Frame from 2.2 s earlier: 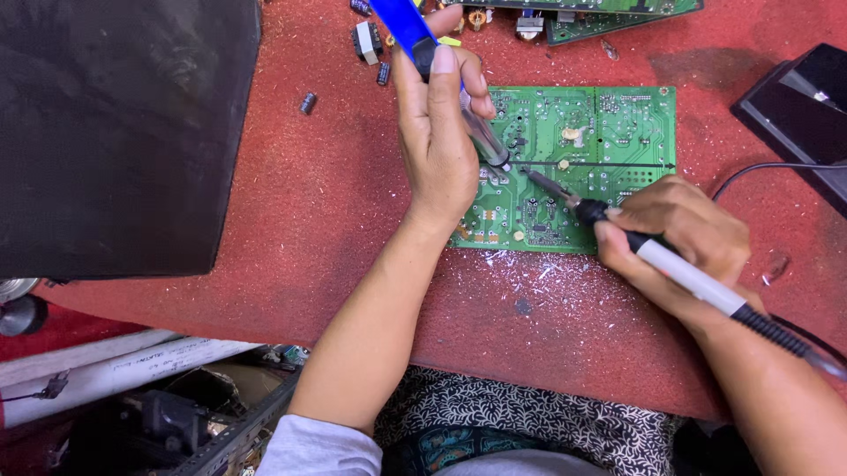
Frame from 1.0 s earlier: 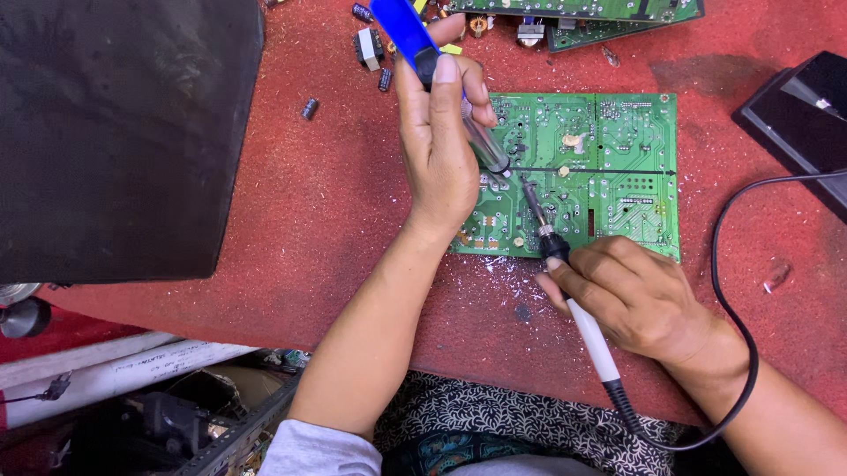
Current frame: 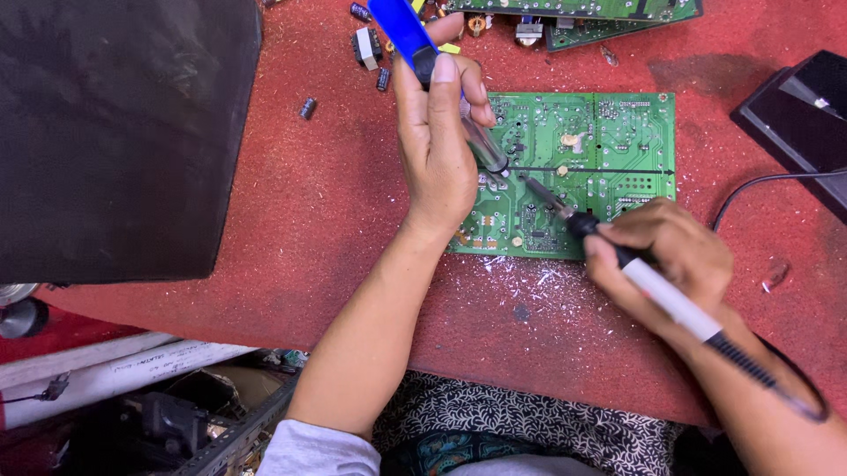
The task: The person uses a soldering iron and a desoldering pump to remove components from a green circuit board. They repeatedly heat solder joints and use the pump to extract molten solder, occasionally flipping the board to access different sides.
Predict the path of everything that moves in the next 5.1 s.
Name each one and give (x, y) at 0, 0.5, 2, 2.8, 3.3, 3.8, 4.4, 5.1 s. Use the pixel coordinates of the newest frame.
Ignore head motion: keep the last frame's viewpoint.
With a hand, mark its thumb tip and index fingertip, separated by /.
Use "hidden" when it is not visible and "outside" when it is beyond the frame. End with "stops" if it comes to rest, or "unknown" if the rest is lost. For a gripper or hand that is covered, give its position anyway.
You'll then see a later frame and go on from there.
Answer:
white and black soldering iron: (642, 275) (694, 198) (694, 182) (694, 184) (689, 196) (687, 202) (689, 196) (683, 206)
right hand: (589, 241)/(607, 237) (640, 165)/(647, 191) (637, 153)/(648, 165) (644, 169)/(644, 168) (634, 181)/(639, 176) (631, 185)/(634, 181) (633, 181)/(634, 176) (623, 196)/(635, 176)

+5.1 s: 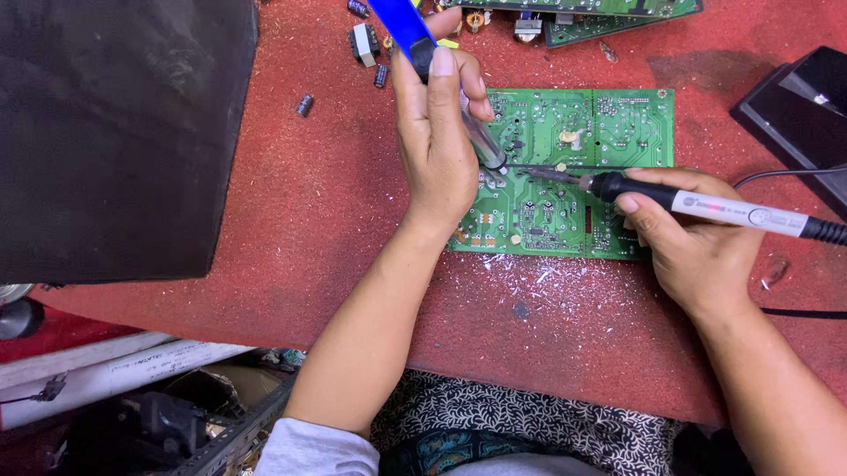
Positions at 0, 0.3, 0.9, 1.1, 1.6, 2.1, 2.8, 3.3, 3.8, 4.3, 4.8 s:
blue and silver desoldering pump: (441, 79) (442, 78) (441, 79) (441, 80) (441, 78) (440, 78) (438, 78) (441, 79) (391, 71) (415, 36) (397, 62)
white and black soldering iron: (683, 202) (682, 203) (689, 192) (684, 195) (679, 206) (674, 220) (663, 240) (679, 230) (764, 165) (751, 164) (802, 132)
green circuit board: (560, 172) (560, 172) (560, 172) (560, 172) (560, 172) (560, 172) (560, 172) (560, 172) (560, 172) (560, 184) (562, 199)
left hand: (438, 61)/(454, 21) (440, 60)/(452, 21) (438, 61)/(451, 21) (439, 61)/(452, 21) (438, 61)/(451, 21) (438, 59)/(451, 20) (437, 59)/(449, 21) (438, 60)/(451, 20) (366, 51)/(366, 15) (401, 14)/outside (365, 44)/outside
right hand: (623, 193)/(635, 173) (622, 199)/(634, 175) (638, 177)/(641, 167) (633, 180)/(633, 171) (632, 188)/(634, 181) (625, 196)/(631, 185) (614, 215)/(628, 208) (630, 204)/(637, 199) (722, 131)/(727, 130) (711, 135)/(711, 134) (755, 107)/(766, 106)

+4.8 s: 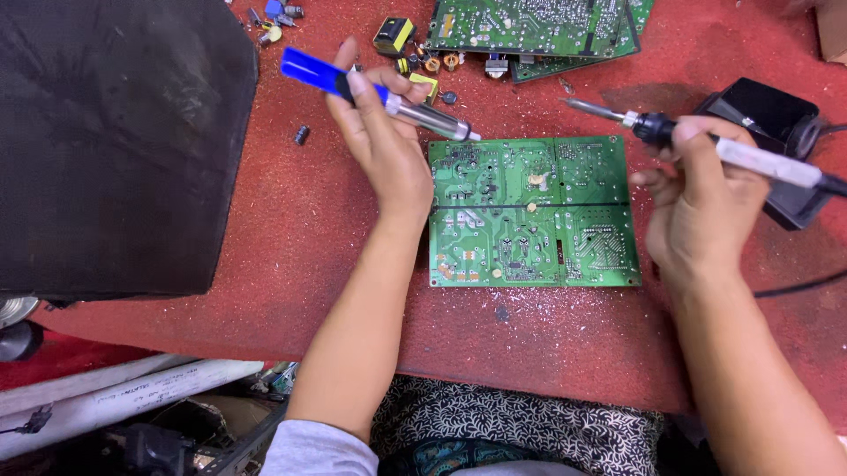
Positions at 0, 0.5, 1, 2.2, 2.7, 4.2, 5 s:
blue and silver desoldering pump: (384, 98) (427, 107) (433, 109) (433, 103) (445, 77) (353, 86) (466, 88)
white and black soldering iron: (721, 149) (674, 166) (667, 165) (649, 179) (660, 172) (705, 159) (685, 163)
left hand: (357, 84)/(349, 48) (409, 92)/(407, 58) (418, 92)/(418, 61) (414, 86)/(414, 51) (448, 51)/(422, 14) (314, 46)/(311, 16) (441, 60)/(465, 31)
right hand: (683, 130)/(692, 129) (638, 145)/(650, 152) (633, 145)/(641, 151) (606, 159)/(620, 167) (616, 157)/(628, 162) (668, 137)/(680, 143) (643, 145)/(653, 153)

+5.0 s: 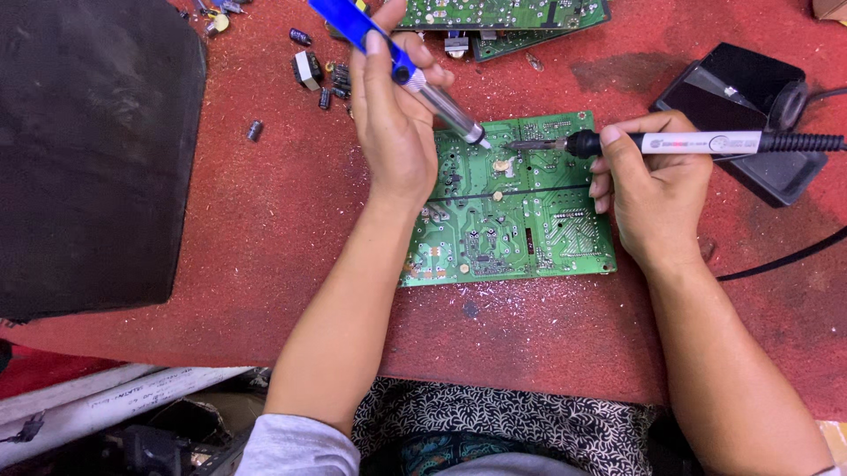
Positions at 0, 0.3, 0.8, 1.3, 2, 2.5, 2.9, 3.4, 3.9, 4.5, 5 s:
blue and silver desoldering pump: (406, 73) (416, 72) (427, 72) (427, 72) (429, 74) (423, 73) (424, 75) (420, 74) stops
white and black soldering iron: (652, 143) (652, 143) (636, 166) (628, 178) (651, 152) (651, 151) (649, 154) (649, 156) (647, 156) (633, 172) (632, 175)
left hand: (372, 44)/(399, 8) (387, 45)/(411, 10) (400, 46)/(421, 12) (396, 46)/(420, 11) (400, 47)/(424, 13) (395, 47)/(422, 14) (395, 49)/(420, 16) (391, 48)/(418, 14) (378, 48)/(402, 16) (384, 52)/(408, 15) (384, 49)/(412, 16)
right hand: (608, 125)/(619, 133) (606, 126)/(617, 135) (589, 144)/(613, 156) (581, 155)/(604, 163) (601, 129)/(620, 147) (607, 126)/(622, 143) (608, 129)/(617, 145) (609, 130)/(622, 149) (606, 132)/(621, 147) (595, 147)/(610, 157) (594, 149)/(609, 160)

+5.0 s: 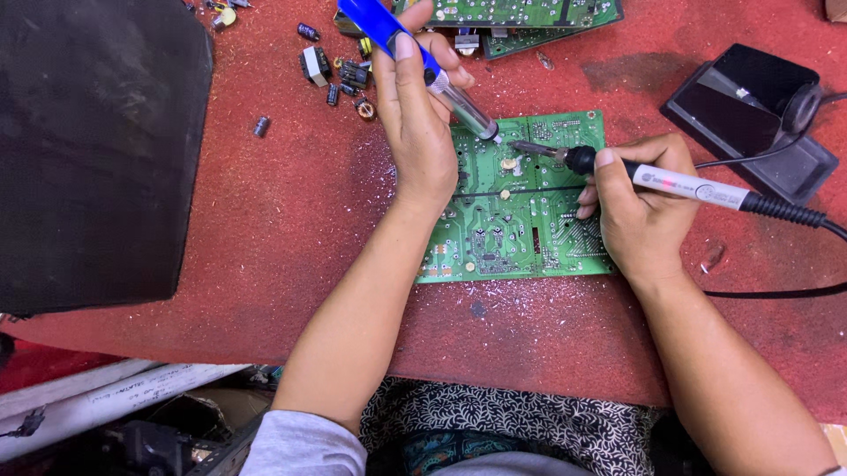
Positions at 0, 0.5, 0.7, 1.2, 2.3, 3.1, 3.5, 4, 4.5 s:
blue and silver desoldering pump: (429, 73) (432, 73) (432, 73) (433, 73) (461, 62) (335, 62) (297, 64) (296, 40) (297, 82)
white and black soldering iron: (644, 176) (655, 166) (658, 166) (656, 167) (701, 146) (679, 147) (676, 148) (649, 156) (608, 182)
left hand: (399, 45)/(426, 11) (401, 47)/(426, 11) (403, 47)/(428, 13) (403, 47)/(430, 14) (480, 46)/(472, 4) (294, 18)/outside (237, 30)/(257, 10) (258, 20)/(255, 0) (249, 57)/(289, 21)
right hand: (606, 149)/(621, 161) (616, 139)/(630, 155) (619, 137)/(637, 156) (617, 140)/(631, 154) (667, 113)/(677, 129) (637, 116)/(655, 133) (635, 119)/(648, 138) (600, 143)/(620, 138) (577, 170)/(579, 159)

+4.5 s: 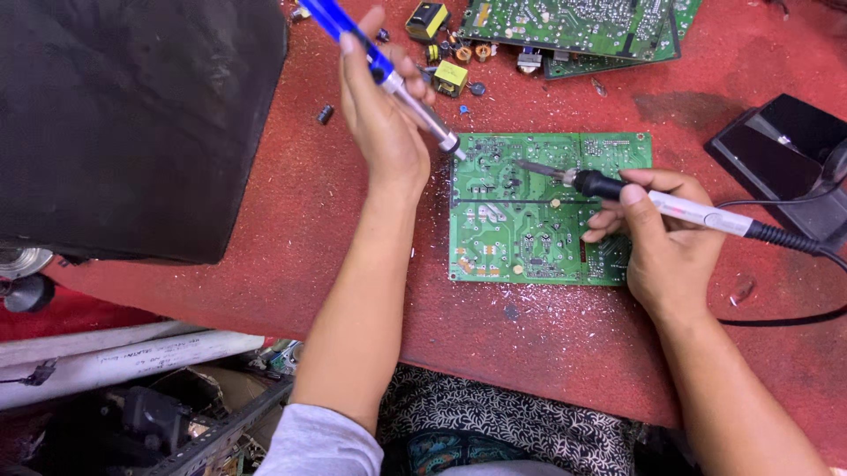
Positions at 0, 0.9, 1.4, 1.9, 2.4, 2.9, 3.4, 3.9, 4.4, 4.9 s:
blue and silver desoldering pump: (384, 73) (408, 87) (411, 87) (417, 87) (422, 89) (423, 90) (427, 93) (433, 92) stops
white and black soldering iron: (658, 202) (625, 217) (620, 219) (580, 256) (585, 248) (592, 244) (593, 242) (593, 244) (598, 242) (600, 238)
left hand: (350, 44)/(386, 17) (370, 53)/(413, 32) (378, 53)/(418, 36) (385, 52)/(418, 33) (392, 55)/(422, 38) (396, 54)/(423, 47) (398, 58)/(428, 48) (408, 61)/(435, 42) stops
right hand: (629, 187)/(630, 178) (594, 207)/(606, 199) (590, 210)/(602, 202) (547, 245)/(560, 230) (555, 238)/(569, 220) (563, 228)/(579, 216) (562, 226)/(581, 218) (564, 223)/(583, 217) (567, 222)/(585, 217) (570, 217)/(585, 214)

